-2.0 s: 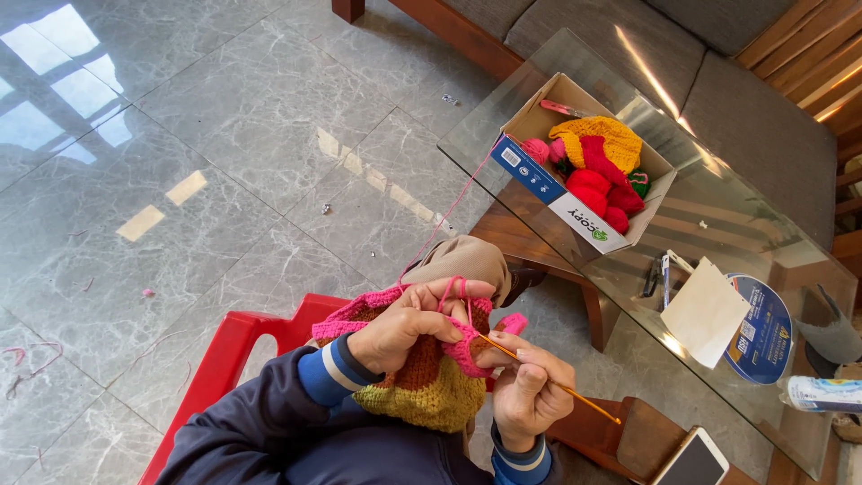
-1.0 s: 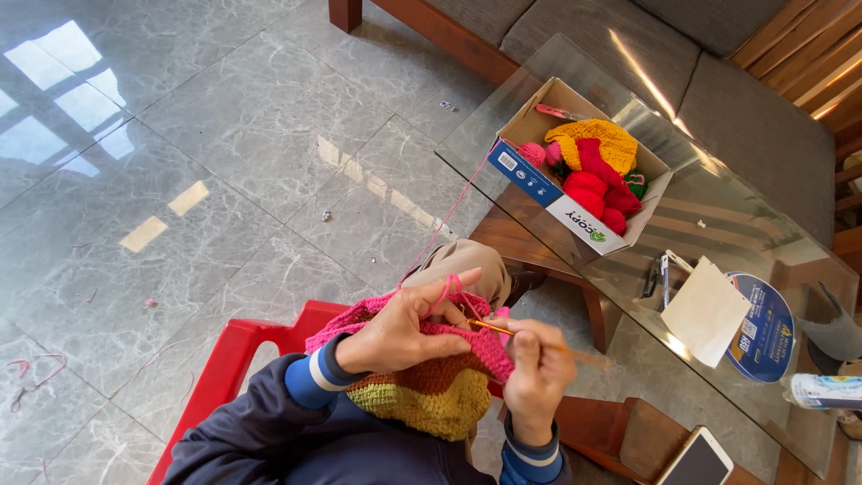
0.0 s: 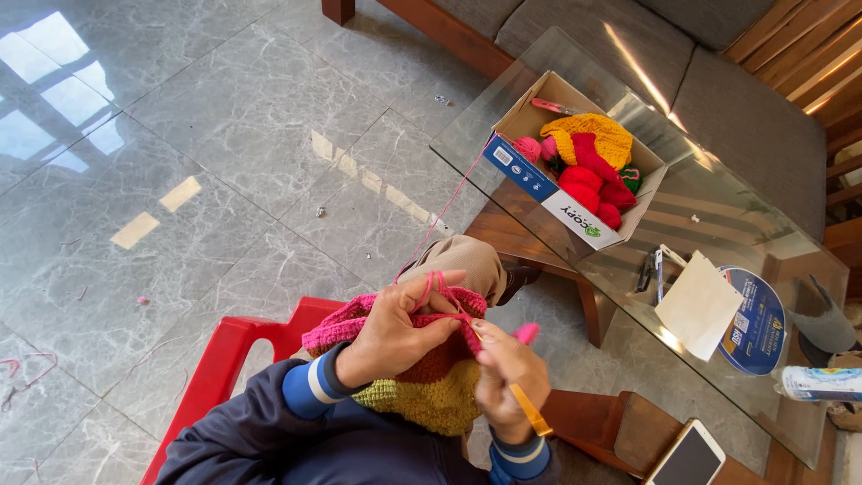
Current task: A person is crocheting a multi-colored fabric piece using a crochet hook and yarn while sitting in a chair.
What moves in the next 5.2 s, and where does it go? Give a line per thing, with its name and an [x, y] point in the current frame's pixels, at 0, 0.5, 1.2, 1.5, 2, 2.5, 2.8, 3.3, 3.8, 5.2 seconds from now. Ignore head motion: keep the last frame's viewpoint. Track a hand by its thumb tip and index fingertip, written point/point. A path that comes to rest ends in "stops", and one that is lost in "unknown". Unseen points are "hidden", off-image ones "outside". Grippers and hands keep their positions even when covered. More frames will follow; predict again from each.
orange crochet hook: [509, 377] [532, 379] [528, 341] [533, 364] [528, 376] [522, 364] [495, 357] [537, 378] [536, 374] [519, 359]
left hand: [459, 321]/[465, 274] [456, 327]/[460, 308] [431, 303]/[447, 321] [484, 346]/[466, 251] [469, 342]/[476, 267] [476, 338]/[474, 262] [473, 341]/[482, 283] [465, 342]/[484, 289] [453, 341]/[480, 308] [468, 342]/[445, 250]
right hand: [484, 354]/[485, 341] [517, 368]/[512, 354] [526, 338]/[508, 341] [524, 351]/[514, 343] [514, 367]/[510, 349] [507, 350]/[502, 337] [492, 357]/[490, 343] [524, 368]/[513, 353] [527, 367]/[512, 355] [501, 344]/[494, 332]

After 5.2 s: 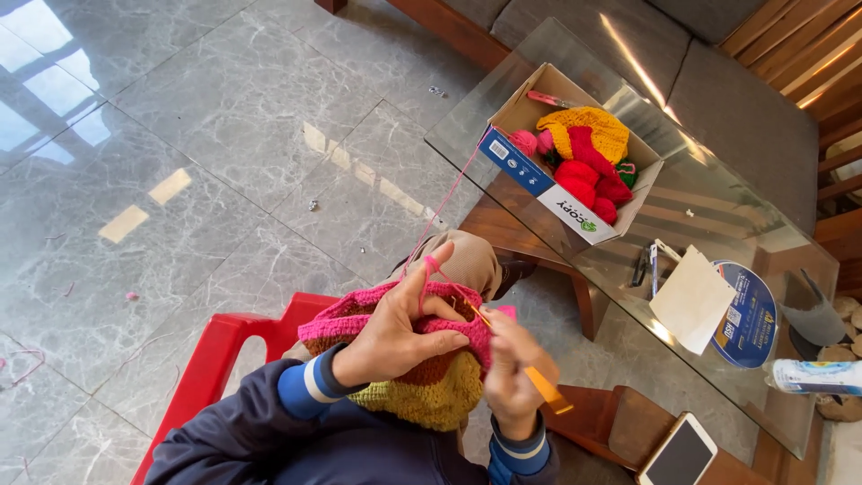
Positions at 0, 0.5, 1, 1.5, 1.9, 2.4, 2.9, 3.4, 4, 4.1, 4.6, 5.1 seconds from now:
orange crochet hook: [516, 356] [528, 327] [495, 370] [522, 381] [497, 348] [504, 355] [522, 345] [521, 334] [530, 345] [532, 348] [538, 350] [529, 348]
left hand: [464, 339]/[441, 245] [453, 330]/[461, 260] [457, 320]/[451, 259] [449, 320]/[457, 263] [470, 330]/[462, 259] [461, 326]/[466, 264] [462, 326]/[472, 286] [411, 305]/[424, 311] [427, 279]/[430, 284] [424, 278]/[434, 246] [392, 324]/[414, 278] [391, 269]/[416, 228]
right hand: [497, 341]/[490, 328] [529, 324]/[509, 322] [476, 346]/[479, 333] [507, 369]/[502, 354] [484, 334]/[479, 321] [494, 346]/[489, 334] [511, 337]/[499, 329] [524, 327]/[507, 331] [530, 342]/[515, 337] [530, 345]/[514, 339] [538, 346]/[522, 340] [528, 342]/[512, 338]

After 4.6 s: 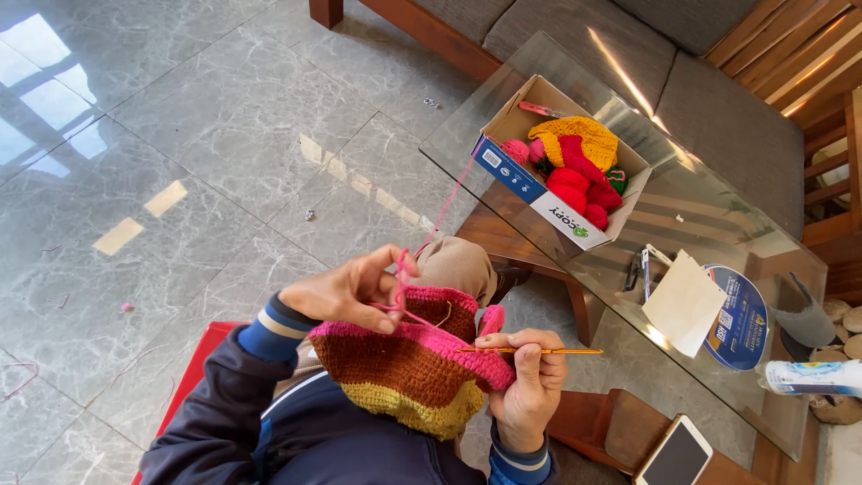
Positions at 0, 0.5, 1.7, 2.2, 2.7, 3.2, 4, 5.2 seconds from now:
orange crochet hook: [531, 350] [523, 348] [521, 344] [518, 353] [515, 368] [524, 367] [512, 324] [506, 362]
left hand: [387, 327]/[408, 281] [387, 274]/[411, 234] [438, 312]/[406, 307] [482, 340]/[451, 248] [464, 341]/[464, 256] [435, 343]/[475, 300] [457, 337]/[470, 274] [444, 323]/[453, 286]
right hand: [531, 346]/[515, 341] [521, 343]/[506, 339] [521, 340]/[502, 341] [504, 342]/[496, 327] [508, 359]/[502, 343] [518, 362]/[505, 350] [512, 319]/[496, 323] [485, 351]/[484, 337]

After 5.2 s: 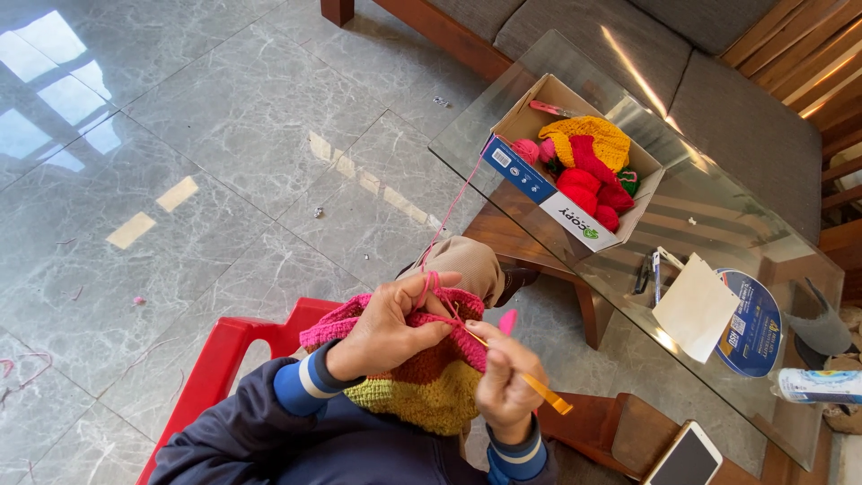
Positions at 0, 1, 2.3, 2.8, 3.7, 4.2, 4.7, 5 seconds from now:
orange crochet hook: [515, 366] [527, 337] [536, 361] [528, 387] [546, 387] [497, 365] [531, 387] [528, 361]
left hand: [452, 325]/[462, 287] [455, 322]/[476, 296] [429, 281]/[435, 301] [486, 360]/[448, 242] [467, 349]/[459, 247] [478, 346]/[459, 255] [451, 335]/[474, 264] [467, 342]/[473, 263]
right hand: [493, 354]/[493, 340] [531, 336]/[514, 332] [545, 354]/[524, 356] [518, 377]/[511, 360] [537, 378]/[527, 368] [487, 359]/[489, 344] [522, 380]/[514, 364] [521, 358]/[507, 347]

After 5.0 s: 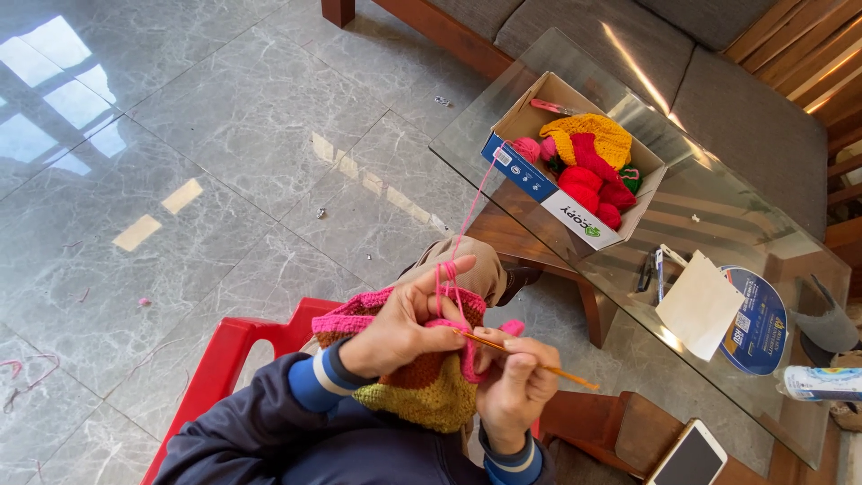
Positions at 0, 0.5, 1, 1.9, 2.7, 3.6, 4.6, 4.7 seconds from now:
orange crochet hook: [529, 360] [524, 352] [529, 336] [517, 369] [515, 350] [527, 361] [536, 347] [509, 339]
left hand: [468, 341]/[474, 262] [467, 343]/[479, 277] [457, 338]/[469, 272] [448, 325]/[458, 313] [469, 342]/[474, 313] [479, 359]/[480, 262] [462, 340]/[472, 316] [474, 345]/[483, 314]
right hand: [522, 357]/[509, 346] [520, 350]/[513, 336] [526, 334]/[507, 328] [498, 355]/[496, 339] [512, 345]/[501, 341] [525, 355]/[512, 345] [535, 346]/[516, 343] [512, 335]/[498, 333]

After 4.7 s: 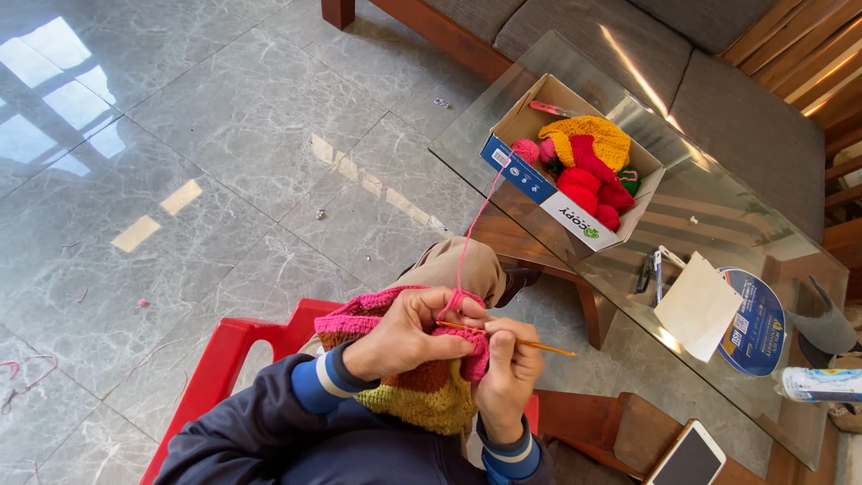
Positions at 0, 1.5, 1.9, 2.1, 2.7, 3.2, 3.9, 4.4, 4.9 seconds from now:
orange crochet hook: [508, 338] [527, 376] [523, 385] [523, 386] [529, 394] [533, 386] [536, 339] [519, 336] [505, 351]
left hand: [472, 344]/[481, 313] [456, 346]/[453, 244] [450, 355]/[480, 273] [456, 354]/[470, 258] [468, 354]/[463, 255] [441, 346]/[480, 284] [453, 314]/[452, 238] [455, 341]/[459, 247] [458, 339]/[459, 262]
right hand: [510, 334]/[496, 332] [512, 369]/[504, 350] [510, 378]/[505, 364] [510, 378]/[504, 362] [515, 384]/[511, 366] [527, 382]/[519, 368] [533, 334]/[517, 332] [524, 338]/[511, 326] [493, 338]/[490, 324]

